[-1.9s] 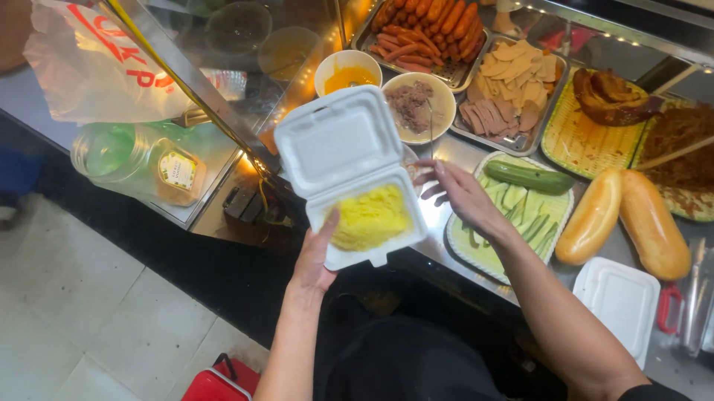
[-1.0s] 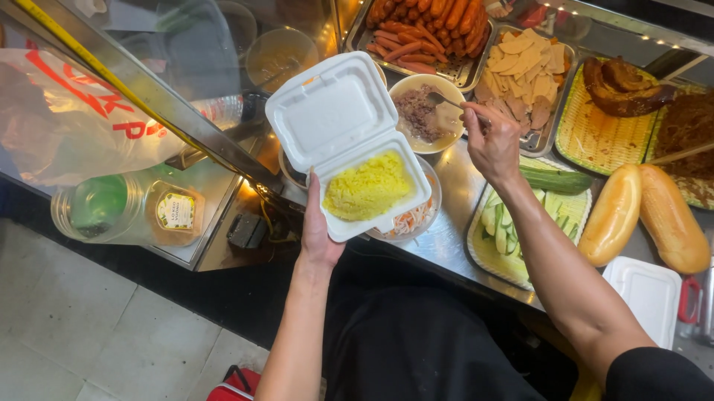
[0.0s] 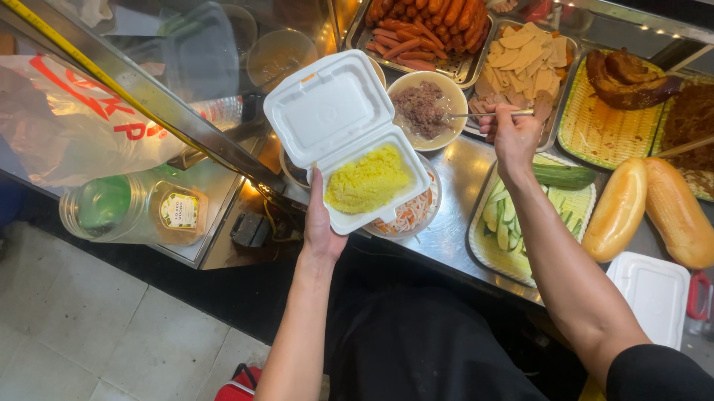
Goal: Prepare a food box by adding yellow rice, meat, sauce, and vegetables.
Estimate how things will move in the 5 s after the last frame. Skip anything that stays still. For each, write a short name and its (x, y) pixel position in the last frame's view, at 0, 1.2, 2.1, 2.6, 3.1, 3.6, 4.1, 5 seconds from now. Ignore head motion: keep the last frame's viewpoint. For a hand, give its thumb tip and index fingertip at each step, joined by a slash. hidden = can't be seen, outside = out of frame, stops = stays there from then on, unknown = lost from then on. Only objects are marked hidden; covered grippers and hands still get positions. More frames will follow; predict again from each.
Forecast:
white foam clamshell box with yellow rice: (348, 145) (364, 101) (398, 122) (364, 128) (320, 156) (372, 161) (620, 246) outside
long metal spoon: (477, 115) (471, 132) (434, 179) (450, 173) (457, 137) (441, 134) (475, 147) (475, 147)
red-handled scissors: (701, 290) (701, 290) (701, 290) (701, 290) (701, 290) (701, 290) (701, 290) (680, 288)
left hand: (315, 170)/(340, 153) (342, 144)/(357, 116) (338, 109)/(376, 99) (316, 117)/(359, 107) (296, 166)/(327, 144) (310, 171)/(347, 154) (513, 209)/(533, 214) (595, 238)/(582, 244)
right hand: (500, 104)/(485, 109) (504, 135)/(490, 131) (471, 198)/(456, 195) (510, 193)/(495, 186) (504, 142)/(490, 135) (460, 154)/(463, 142) (679, 310)/(683, 302) (666, 302)/(681, 272)

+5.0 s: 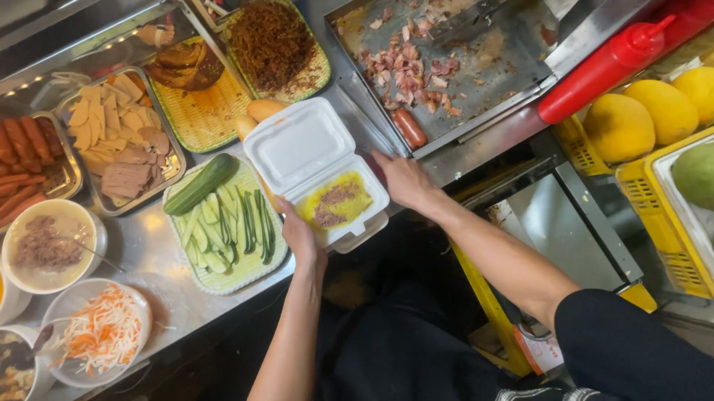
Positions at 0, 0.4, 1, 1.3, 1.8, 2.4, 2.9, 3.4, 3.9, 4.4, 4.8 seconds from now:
white foam clamshell box with yellow rice: (317, 175) (327, 174) (322, 186) (322, 186) (322, 186) (322, 186) (322, 186) (322, 188) (319, 189) (338, 187) (342, 191)
red-handled scissors: (376, 164) (423, 180) (370, 202) (352, 215) (383, 250) (392, 263) (425, 211) (390, 203) stops
cucumber slice: hidden hidden hidden (248, 234) (311, 213) (328, 219) (329, 227) stops
red squeeze bottle: (602, 71) (602, 71) (602, 71) (602, 71) (602, 71) (602, 71) (602, 71) (602, 71) (610, 103) (376, 260) (349, 259)
left hand: (281, 200)/(303, 197) (306, 194)/(329, 217) (269, 242)/(269, 240) (265, 239)/(268, 239) (309, 222)/(316, 216) (322, 223)/(329, 218) (309, 220)/(307, 227) (299, 212)/(316, 217) (294, 213)/(313, 202) (316, 209)/(335, 194) (322, 211)/(338, 195)
right hand: (388, 175)/(376, 147) (427, 207)/(428, 175) (383, 230)/(381, 190) (371, 243)/(366, 200) (399, 254)/(382, 251) (410, 268)/(392, 266) (424, 224)/(435, 202) (453, 153)/(460, 144) (640, 99)/(592, 94) (414, 224)/(430, 178) (388, 236)/(403, 198)

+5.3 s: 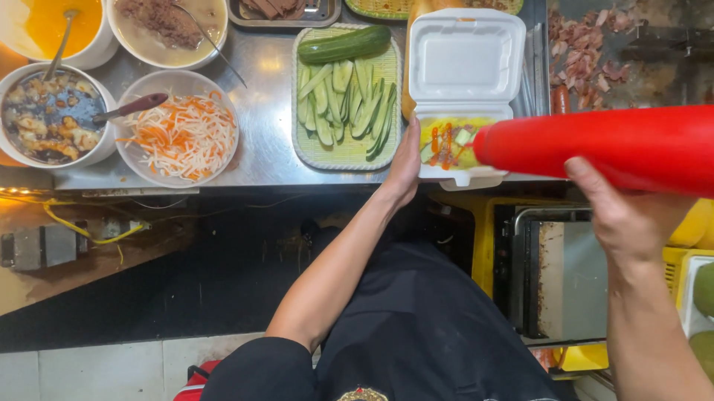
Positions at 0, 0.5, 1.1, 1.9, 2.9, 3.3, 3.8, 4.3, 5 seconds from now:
white foam clamshell box with yellow rice: (463, 104) (464, 91) (465, 70) (407, 62) (25, 227) outside outside (1, 303) (18, 232)
cucumber slice: (448, 143) (448, 143) (455, 111) (397, 112) hidden hidden hidden hidden hidden
red squeeze bottle: (608, 147) (661, 131) (627, 136) hidden (594, 155) hidden hidden hidden hidden
metal tongs: (537, 72) (537, 72) (537, 72) (537, 72) (530, 25) (209, 161) (142, 204) (127, 196) (89, 239)
pinch of shredded pickled carrot and radish: hidden hidden hidden hidden hidden hidden hidden (115, 176) (136, 197)
left hand: (413, 119)/(422, 115) (410, 113)/(431, 113) (395, 98)/(418, 97) (340, 99)/(361, 92) (63, 276)/(85, 220) (48, 308)/(70, 255) (43, 317)/(58, 267) (66, 324)/(84, 275) (78, 259)/(109, 204)
right hand: (577, 161)/(618, 139) (621, 151)/(662, 130) (667, 145)/(622, 130) unknown

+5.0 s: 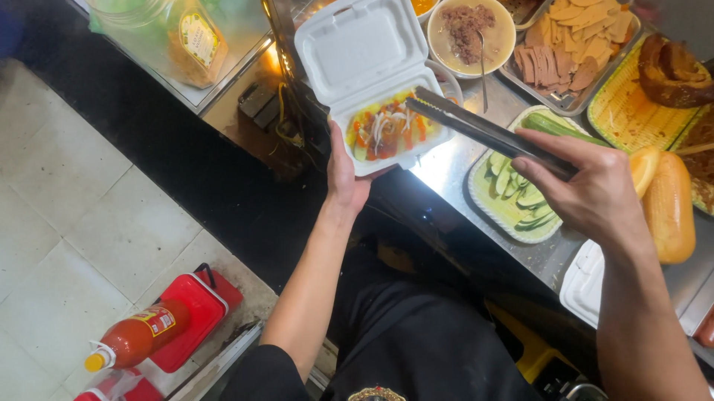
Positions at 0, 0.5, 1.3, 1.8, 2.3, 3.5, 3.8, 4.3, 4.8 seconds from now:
white foam clamshell box with yellow rice: (377, 87) (331, 112) (395, 74) (479, 55) (542, 39) outside outside outside outside
metal tongs: (491, 136) (454, 124) (506, 140) (652, 117) (651, 93) outside outside outside outside
pinch of shredded pickled carrot and radish: (389, 123) (348, 144) (393, 123) (455, 107) (499, 93) hidden hidden hidden hidden
pinch of shredded pickled carrot and radish: hidden (413, 105) (420, 101) (487, 98) (534, 82) (499, 42) (459, 35) (446, 31) (441, 30)
slice of pork loaf: hidden hidden hidden hidden (590, 71) (450, 63) (413, 62) (403, 54) (399, 48)
left hand: (328, 125)/(362, 111) (290, 151)/(322, 135) (342, 114)/(378, 103) (409, 89)/(436, 82) (461, 73)/(477, 66) (426, 31)/(448, 26) (385, 34)/(406, 28) (372, 26)/(394, 24) (366, 22)/(395, 21)
right hand: (518, 167)/(521, 136) (467, 144)/(471, 126) (523, 176)/(531, 146) (628, 157)/(649, 140) (634, 119)/(643, 107) (601, 71)/(609, 38) (571, 19)/outside outside outside

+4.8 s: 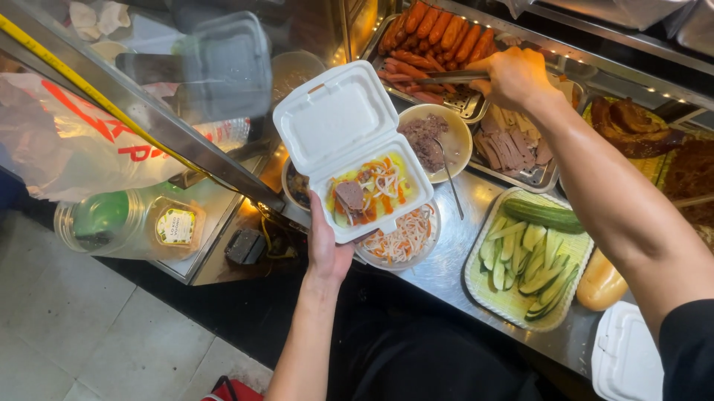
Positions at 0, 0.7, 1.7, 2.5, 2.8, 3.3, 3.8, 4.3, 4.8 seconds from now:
white foam clamshell box with yellow rice: (353, 154) (535, 209) (595, 286) stops
red-handled scissors: (698, 394) (698, 394) (698, 394) (698, 394) (701, 381) outside (596, 380) (583, 380) (577, 376)
metal tongs: (455, 77) outside outside outside outside stops
pinch of shredded pickled carrot and radish: (382, 179) (527, 248) (553, 310) hidden hidden hidden hidden hidden hidden
slice of pork loaf: (349, 196) (489, 243) (543, 297) stops
bunch of red sausage strips: (415, 78) (642, 158) (574, 287) (558, 288) (556, 285) (559, 287) (567, 293) (549, 292) (552, 296)
left hand: (310, 193)/(340, 172) (455, 214)/(480, 212) (519, 256)/(507, 256) (557, 279)/(544, 270) (554, 277)/(542, 268) (551, 281)/(543, 272) (559, 284)/(553, 280) (539, 281)/(534, 276) (548, 290)/(540, 282)
right hand: (473, 86)/(462, 72) outside (689, 400)/(683, 368) outside (686, 383)/(710, 379) outside (595, 384)/(547, 372) (578, 385)/(538, 377) (569, 376)/(529, 372)

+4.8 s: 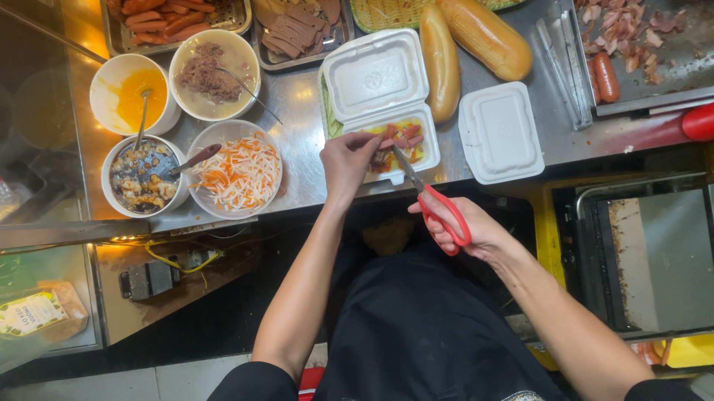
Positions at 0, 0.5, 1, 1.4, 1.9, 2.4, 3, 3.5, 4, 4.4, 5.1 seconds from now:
white foam clamshell box with yellow rice: (380, 111) (380, 111) (367, 90) (384, 68) (404, 55) (265, 74) (34, 109) (26, 84) (10, 70) outside outside
red-handled scissors: (424, 190) (449, 117) (441, 103) (551, 90) (560, 122) (560, 122) hidden hidden hidden hidden hidden
metal tongs: (567, 72) (567, 72) (567, 72) (567, 72) (570, 51) outside outside outside outside outside (153, 90)
slice of pork loaf: (367, 149) (367, 149) (361, 132) (369, 122) (387, 114) (286, 128) (112, 154) (102, 136) (91, 126) (66, 121) hidden
bunch of red sausage strips: (394, 138) (395, 133) (387, 119) (396, 107) (410, 95) (315, 96) (165, 111) (161, 99) (151, 87) (125, 81) (125, 93)
pinch of pale shredded meat: hidden hidden hidden hidden hidden hidden outside outside outside outside (144, 108)
left hand: (378, 138)/(374, 136) (345, 143)/(341, 152) (333, 131)/(343, 127) (333, 116)/(359, 99) (340, 110)/(367, 89) (245, 138)/(274, 103) (100, 164)/(136, 122) (96, 144)/(128, 106) (89, 135)/(120, 96) (69, 120)/(108, 87) (123, 137)/(126, 101)
right hand: (428, 193)/(413, 213) (438, 139)/(450, 122) (429, 132)/(436, 103) (523, 112)/(551, 91) (557, 97)/(565, 88) outside outside outside outside outside (279, 87)/(271, 54)

